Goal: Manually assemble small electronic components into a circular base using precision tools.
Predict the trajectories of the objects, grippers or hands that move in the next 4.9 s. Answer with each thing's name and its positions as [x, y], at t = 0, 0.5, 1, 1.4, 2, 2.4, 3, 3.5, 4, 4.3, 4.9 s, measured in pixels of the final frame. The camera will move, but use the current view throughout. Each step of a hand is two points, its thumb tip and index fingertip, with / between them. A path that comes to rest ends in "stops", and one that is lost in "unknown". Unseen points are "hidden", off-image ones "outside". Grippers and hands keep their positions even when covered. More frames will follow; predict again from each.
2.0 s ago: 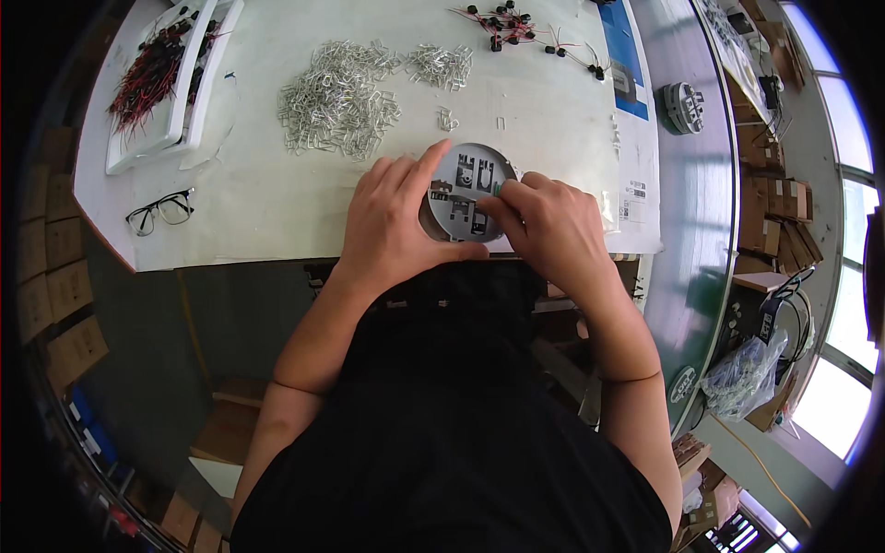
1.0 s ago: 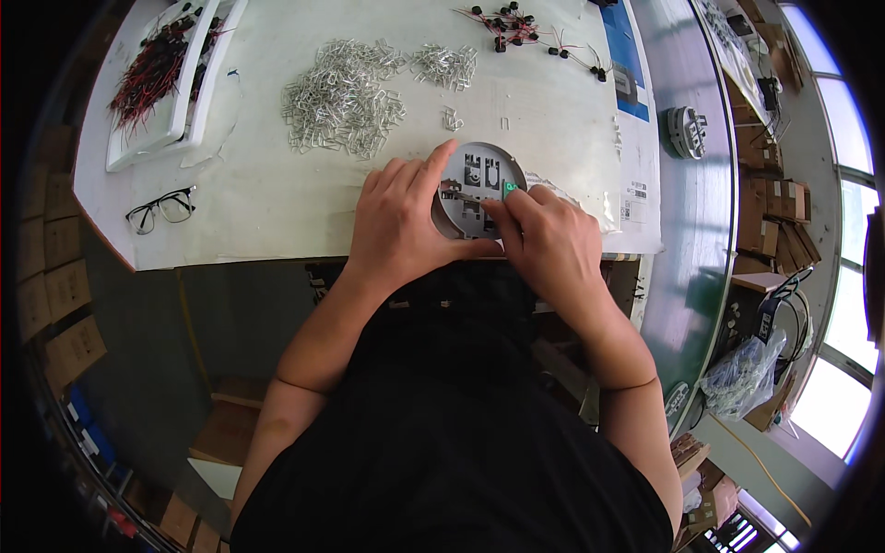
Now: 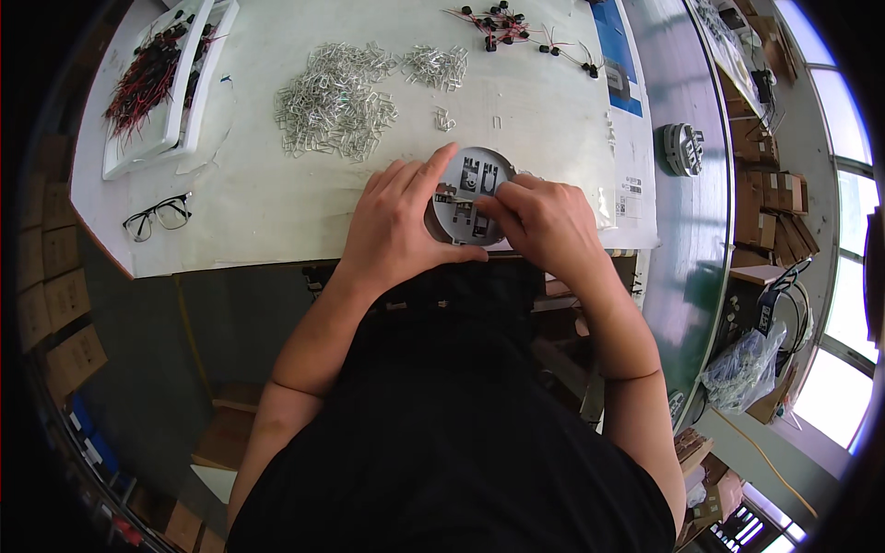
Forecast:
round gray plastic base: [472, 196] [474, 197] [472, 197] [474, 195] [470, 193] [471, 196] [473, 197] [477, 198] [651, 130] [721, 199] [721, 199]
round gray plastic base: [687, 149] [687, 149] [687, 149] [687, 149] [687, 149] [687, 149] [687, 149] [687, 149] [687, 149] [687, 149] [751, 272]
round gray plastic base: [672, 149] [672, 149] [672, 149] [672, 149] [672, 149] [672, 149] [672, 149] [672, 149] [672, 149] [672, 149] [702, 259]
left hand: [478, 252]/[453, 142] [484, 257]/[457, 143] [486, 256]/[453, 144] [487, 255]/[452, 144] [492, 254]/[448, 144] [492, 256]/[450, 146] [490, 257]/[448, 147] [455, 241]/[446, 153] [406, 183]/[412, 170] [401, 175]/[404, 165] [416, 189]/[422, 168]
right hand: [484, 201]/[513, 212] [478, 213]/[501, 219] [474, 203]/[506, 215] [481, 207]/[505, 216] [482, 203]/[502, 210] [493, 208]/[516, 213] [487, 214]/[507, 218] [482, 215]/[506, 214] [677, 155]/[690, 143] [718, 192]/[724, 200] [656, 258]/[701, 247]

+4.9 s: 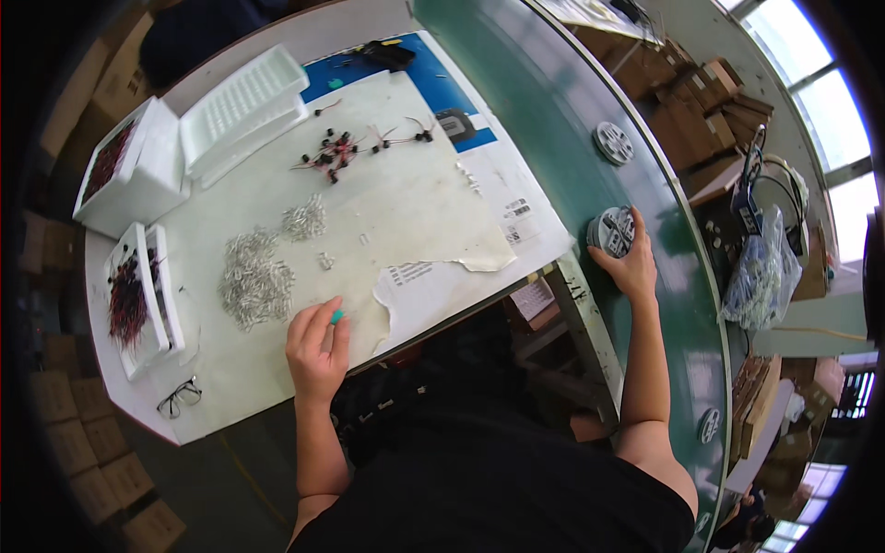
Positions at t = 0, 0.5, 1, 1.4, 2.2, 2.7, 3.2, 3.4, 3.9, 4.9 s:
round gray plastic base: [617, 231] [448, 167] [334, 310] [341, 310] [362, 308] [357, 313] [355, 315] [357, 315] [363, 312] [377, 310]
round gray plastic base: [602, 235] [455, 174] [471, 176] stops
slim metal hand tool: hidden hidden [377, 218] [377, 222] [440, 231] [405, 225] [372, 232] [380, 230] stops
small green component: [336, 317] [322, 305] [294, 298] [324, 286] [332, 276] [322, 281] [332, 281] [332, 281] [331, 281] [357, 283]
left hand: [337, 318]/[333, 302] [339, 317]/[331, 301] [361, 332]/[305, 288] [376, 331]/[335, 279] [399, 338]/[347, 266] [364, 333]/[338, 274] [365, 332]/[347, 282] [365, 333]/[348, 283] [368, 330]/[348, 282] [358, 292]/[356, 274]
right hand: [593, 248]/[634, 207] [461, 203]/[491, 122] [374, 245]/[359, 218] [382, 233]/[378, 222] [401, 249]/[403, 244] [379, 262]/[381, 249] [367, 270]/[377, 255] [369, 268]/[387, 262] [376, 273]/[386, 269] [370, 243]/[384, 257]

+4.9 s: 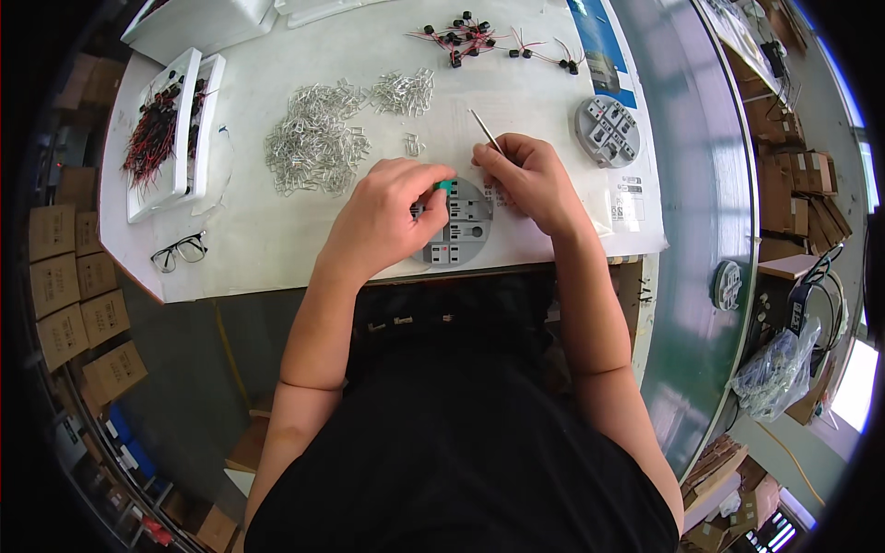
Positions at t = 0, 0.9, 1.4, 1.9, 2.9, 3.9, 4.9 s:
round gray plastic base: [451, 223] [451, 223] [451, 223] [451, 223] [457, 218] [460, 220] [431, 227]
slim metal hand tool: [492, 140] [528, 67] [575, 117] [540, 195] [489, 234] [555, 231] [501, 216]
small green component: [445, 184] [451, 184] [454, 184] [454, 184] [454, 184] [454, 184] [454, 250]
black component with red and black wires: [514, 53] [531, 70] [540, 80] [481, 189] hidden [488, 230] hidden
left hand: [441, 194]/[448, 174] [473, 191]/[462, 191] [468, 168]/[451, 138] [464, 203]/[461, 182] [460, 227]/[451, 219] [470, 227]/[454, 219] [442, 273]/[405, 192]
right hand: [475, 147]/[481, 168] [506, 83]/[514, 80] [540, 80]/[532, 78] [487, 197]/[479, 176] [492, 237]/[485, 223] [550, 195]/[515, 233] [497, 209]/[515, 221]

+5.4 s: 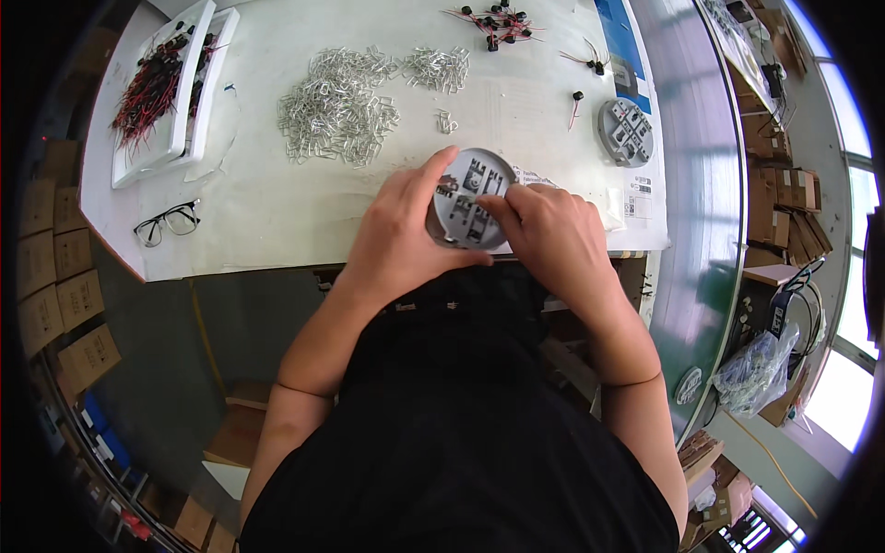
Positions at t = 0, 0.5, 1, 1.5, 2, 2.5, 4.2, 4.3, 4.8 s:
slim metal hand tool: [474, 198] [470, 198] [470, 198] [458, 193] [459, 196] [453, 194] [462, 187] [457, 188] [534, 166]
left hand: [480, 261]/[450, 159] [503, 249]/[450, 161] [505, 245]/[451, 157] [501, 248]/[451, 160] [498, 245]/[450, 160] [491, 246]/[448, 164] [496, 242]/[444, 157] [493, 239]/[446, 153] [427, 230]/[424, 167]
right hand: [485, 204]/[518, 221] [478, 203]/[513, 217] [477, 203]/[510, 218] [468, 205]/[501, 216] [470, 203]/[498, 214] [479, 202]/[498, 204] [473, 195]/[507, 210] [466, 196]/[498, 208] [459, 247]/[468, 211]

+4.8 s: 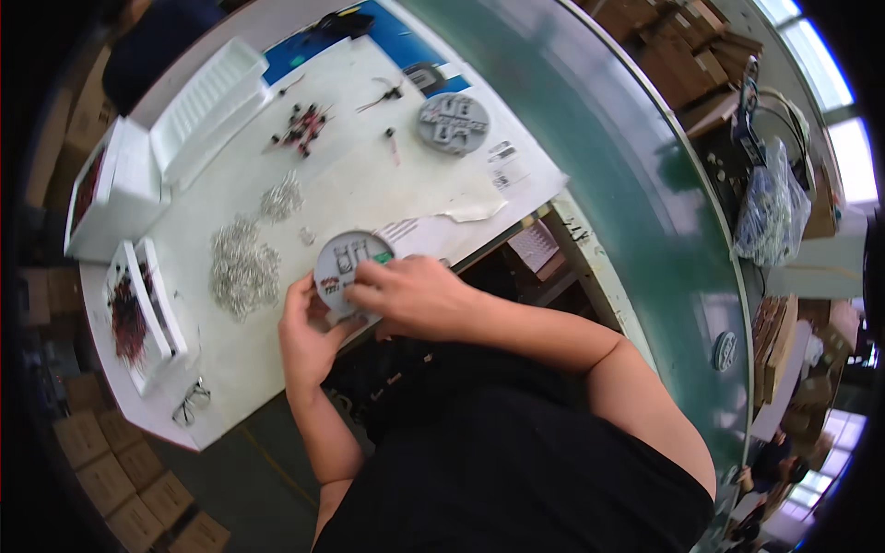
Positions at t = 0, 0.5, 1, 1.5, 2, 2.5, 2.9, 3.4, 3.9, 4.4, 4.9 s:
round gray plastic base: [355, 272] [575, 53] [619, 95] stops
round gray plastic base: [452, 124] [452, 124] [444, 124] [372, 242] [376, 245] [368, 246] [363, 273] stops
slim metal hand tool: [392, 216] [438, 163] [477, 122] [401, 227] [390, 130] [391, 123] [330, 178] [304, 211] [371, 157] [391, 182] [425, 147]
small green component: hidden [297, 309] [318, 274] [329, 258] [335, 232] [338, 214] [323, 247] [322, 254] [309, 268] [298, 293] [301, 294]
left hand: [354, 317]/[321, 275] [302, 308]/[293, 289] [333, 291]/[326, 266] [399, 292]/[337, 237] [408, 286]/[343, 213] [419, 279]/[346, 202] [414, 300]/[331, 232] [394, 304]/[329, 240] [369, 292]/[317, 254] [313, 300]/[308, 290] [319, 300]/[312, 291]
right hand: [374, 318]/[360, 289] [569, 49]/[577, 49] [472, 125]/[477, 117] [401, 225]/[387, 209] [394, 139]/[389, 132] [390, 135]/[388, 126] [327, 198]/[319, 186] [314, 226]/[312, 216] [352, 174]/[363, 169] [386, 196]/[388, 186] [411, 165]/[408, 156]

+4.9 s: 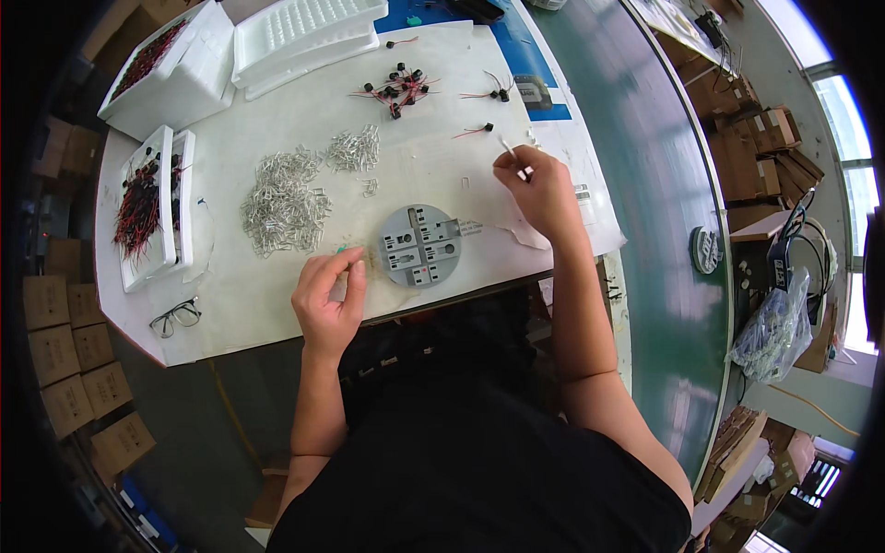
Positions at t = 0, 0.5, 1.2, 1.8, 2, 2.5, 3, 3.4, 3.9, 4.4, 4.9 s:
slim metal hand tool: [516, 159] [476, 173] [441, 180] [431, 174] [431, 176] [441, 183] [447, 186] [441, 186] [492, 157] [486, 256] [490, 261]
small green component: [343, 250] [352, 253] [392, 248] [396, 248] [396, 249] [395, 246] [401, 227] [414, 224] [402, 225] stops
black component with red and black wires: [488, 127] [488, 127] [488, 127] [488, 127] [488, 127] [488, 127] [488, 127] [488, 127] [472, 163] [435, 266] [433, 277]
left hand: [359, 264]/[356, 251] [367, 264]/[363, 250] [396, 258]/[389, 238] [400, 261]/[393, 238] [401, 261]/[393, 238] [401, 259]/[393, 236] [401, 234]/[395, 212] [413, 232]/[409, 216] [428, 237]/[409, 205] [426, 278]/[422, 267] [424, 286]/[423, 283]
right hand: [496, 170]/[496, 160] [473, 189]/[480, 179] [429, 215]/[443, 195] [425, 210]/[436, 183] [423, 209]/[436, 183] [420, 211]/[435, 212] [430, 200]/[435, 211] [430, 197]/[436, 205] [474, 177]/[474, 162] [444, 281]/[444, 261] [442, 284]/[445, 272]

